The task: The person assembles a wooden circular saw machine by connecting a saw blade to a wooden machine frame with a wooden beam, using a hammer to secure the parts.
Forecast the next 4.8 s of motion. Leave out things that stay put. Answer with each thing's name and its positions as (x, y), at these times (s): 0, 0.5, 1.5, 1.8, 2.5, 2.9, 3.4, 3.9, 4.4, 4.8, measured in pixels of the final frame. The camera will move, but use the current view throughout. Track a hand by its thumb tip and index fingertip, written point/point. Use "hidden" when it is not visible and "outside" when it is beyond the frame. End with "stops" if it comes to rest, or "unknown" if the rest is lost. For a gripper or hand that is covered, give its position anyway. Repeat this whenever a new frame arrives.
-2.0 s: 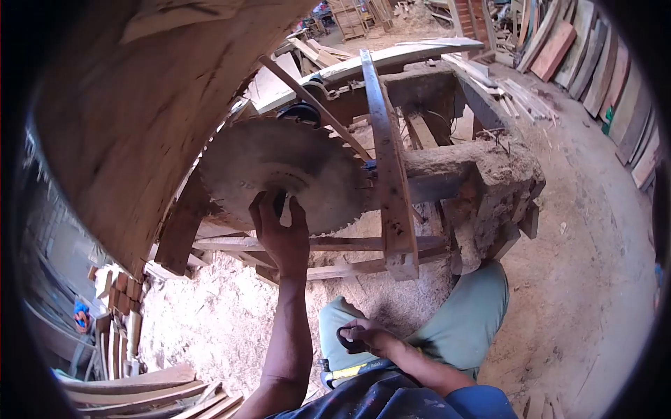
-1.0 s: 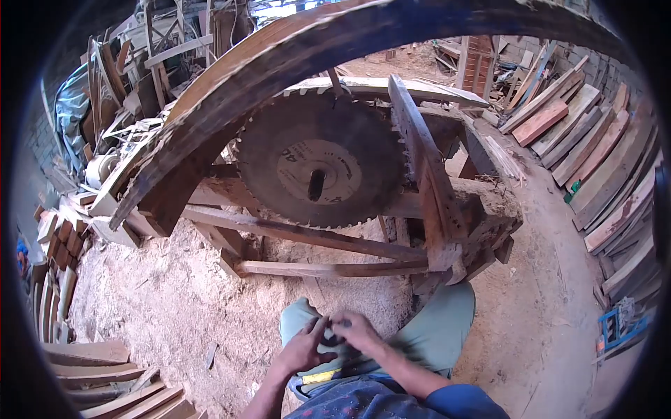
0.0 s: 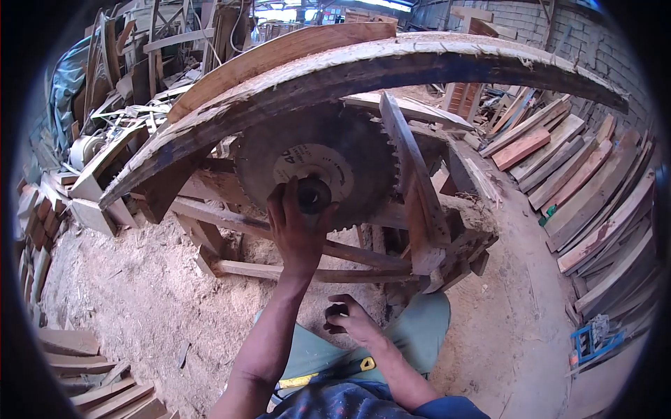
round metal flange washer: (311, 195) (312, 186) (313, 178) stops
dark metal arbor nut: (337, 312) (342, 298) (316, 220) (306, 201) (308, 194) (307, 197) (307, 196) (307, 196) (310, 193) (311, 191)
left hand: (333, 208)/(296, 177) (332, 197)/(299, 167) (310, 228)/(308, 210) (302, 214)/(296, 195) (294, 203)/(301, 172) (291, 231)/(278, 205) (298, 248)/(287, 230) (290, 268)/(283, 249) (278, 288)/(270, 276) (286, 298)/(280, 287)
right hand: (329, 318)/(329, 302) (338, 305)/(338, 287) (319, 234)/(326, 204) (308, 218)/(313, 187) (322, 234)/(324, 190) (321, 240)/(321, 202) (341, 248)/(329, 221) (292, 280)/(297, 282) (326, 233)/(339, 187) (306, 244)/(332, 202)

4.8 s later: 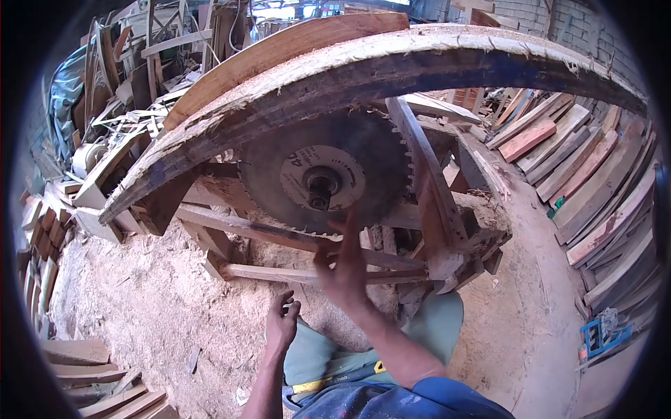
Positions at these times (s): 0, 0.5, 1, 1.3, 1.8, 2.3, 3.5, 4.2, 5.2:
claw hammer with yellow and black handle: (327, 381) (327, 381) (327, 381) (327, 381) (327, 381) (327, 381) (327, 381) (324, 382) (391, 254)
left hand: (298, 304)/(291, 292) (301, 308)/(295, 297) (302, 311)/(299, 302) (306, 310)/(301, 301) (306, 312)/(300, 303) (302, 312)/(296, 302) (302, 255)/(297, 241) (339, 194)/(311, 182) (309, 200)/(317, 170)
right hand: (317, 250)/(343, 206) (321, 252)/(318, 221) (305, 323)/(312, 321) (305, 281)/(296, 267) (340, 222)/(339, 207) (343, 228)/(342, 188) (345, 225)/(340, 204) (319, 391)/(314, 378) (376, 266)/(389, 234)

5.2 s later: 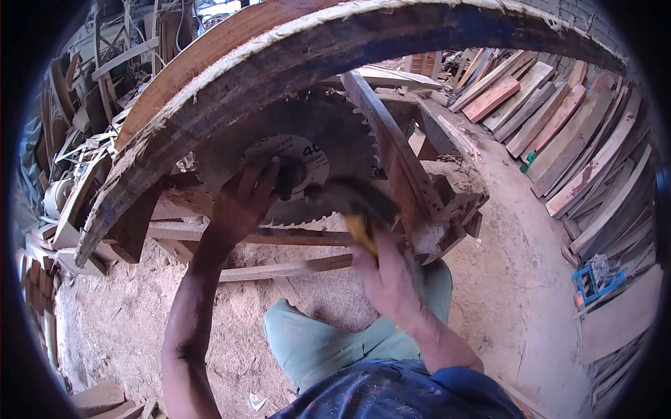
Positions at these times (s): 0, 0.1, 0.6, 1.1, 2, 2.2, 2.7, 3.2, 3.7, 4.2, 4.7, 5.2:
claw hammer with yellow and black handle: (367, 241) (367, 217) (347, 215) (374, 211) (350, 229) (361, 229) (352, 230) (353, 233) (358, 231) (366, 231) (356, 285) (362, 269)
left hand: (275, 195)/(277, 162) (277, 193)/(279, 159) (274, 193)/(280, 161) (271, 190)/(280, 159) (269, 190)/(278, 164) (268, 187)/(279, 162) (268, 188)/(279, 164) (268, 188)/(279, 165) (270, 185)/(279, 159) (269, 186)/(277, 161) (310, 181)/(257, 170) (278, 191)/(285, 156)
right hand: (354, 252)/(362, 216) (357, 220)/(370, 179) (351, 211)/(360, 172) (361, 213)/(382, 176) (341, 227)/(353, 198) (344, 223)/(361, 194) (341, 223)/(351, 196) (338, 226)/(345, 202) (343, 223)/(345, 199) (354, 220)/(353, 201) (358, 270)/(356, 247) (352, 271)/(363, 234)

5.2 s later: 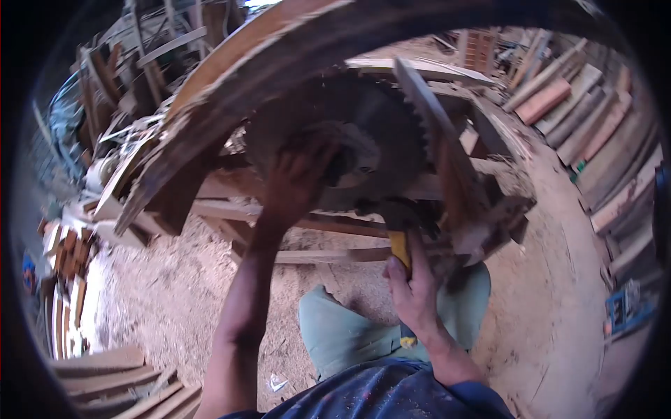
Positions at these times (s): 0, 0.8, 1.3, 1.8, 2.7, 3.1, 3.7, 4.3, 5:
claw hammer with yellow and black handle: (402, 262) (408, 198) (408, 207) (394, 206) (396, 209) (411, 208) (420, 205) (412, 208) (399, 209)
right hand: (392, 263)/(407, 227) (402, 194)/(422, 147) (399, 204)/(419, 157) (389, 208)/(403, 166) (391, 204)/(401, 168) (405, 207)/(419, 169) (415, 203)/(432, 167) (404, 202)/(419, 167) (391, 208)/(404, 173)

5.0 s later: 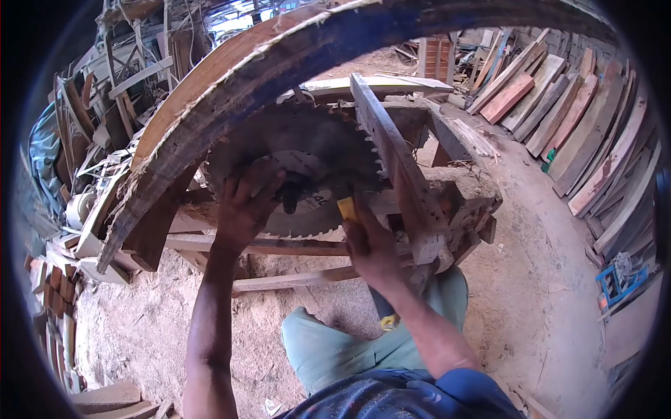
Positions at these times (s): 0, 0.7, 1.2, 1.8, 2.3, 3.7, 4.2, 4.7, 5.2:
claw hammer with yellow and black handle: (355, 228) (355, 231) (370, 262) (377, 282) (373, 226) (358, 232) (359, 225) (365, 230) (365, 250)
left hand: (276, 201)/(284, 174) (275, 201)/(283, 174) (287, 212)/(273, 183) (303, 203)/(279, 190) (275, 204)/(282, 173) stops
right hand: (348, 228)/(358, 192) (351, 224)/(360, 187) (364, 261)/(370, 227) (369, 283)/(376, 248) (367, 222)/(378, 178) (350, 229)/(361, 188) (347, 220)/(362, 183) (355, 220)/(369, 180) (357, 249)/(358, 219)

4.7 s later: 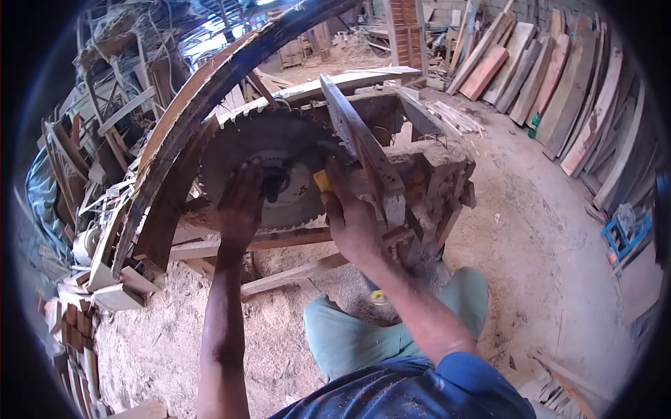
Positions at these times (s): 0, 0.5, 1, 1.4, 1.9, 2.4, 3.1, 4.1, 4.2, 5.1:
circular saw blade: (274, 172) (273, 173) (263, 182) stops
claw hammer with yellow and black handle: (334, 203) (345, 226) (423, 292) (502, 198) (433, 183) (408, 169) (401, 171) (392, 144) (409, 142) (421, 79)
left hand: (260, 192)/(261, 166) (258, 194)/(261, 167) (271, 200)/(266, 168) (464, 79)/(424, 39) (243, 22)/(246, 56) (219, 26)/(219, 61) (211, 38)/(211, 72) (203, 65)/(200, 103) (204, 70)/(201, 110) outside/(290, 25)
right hand: (324, 196)/(331, 161) (337, 226)/(334, 199) (429, 301)/(416, 284) (505, 186)/(486, 181) (435, 161)/(407, 172) (416, 147)/(383, 163) (407, 147)/(380, 161) (398, 117)/(359, 131) (407, 109)/(365, 125) (417, 67)/(411, 78)

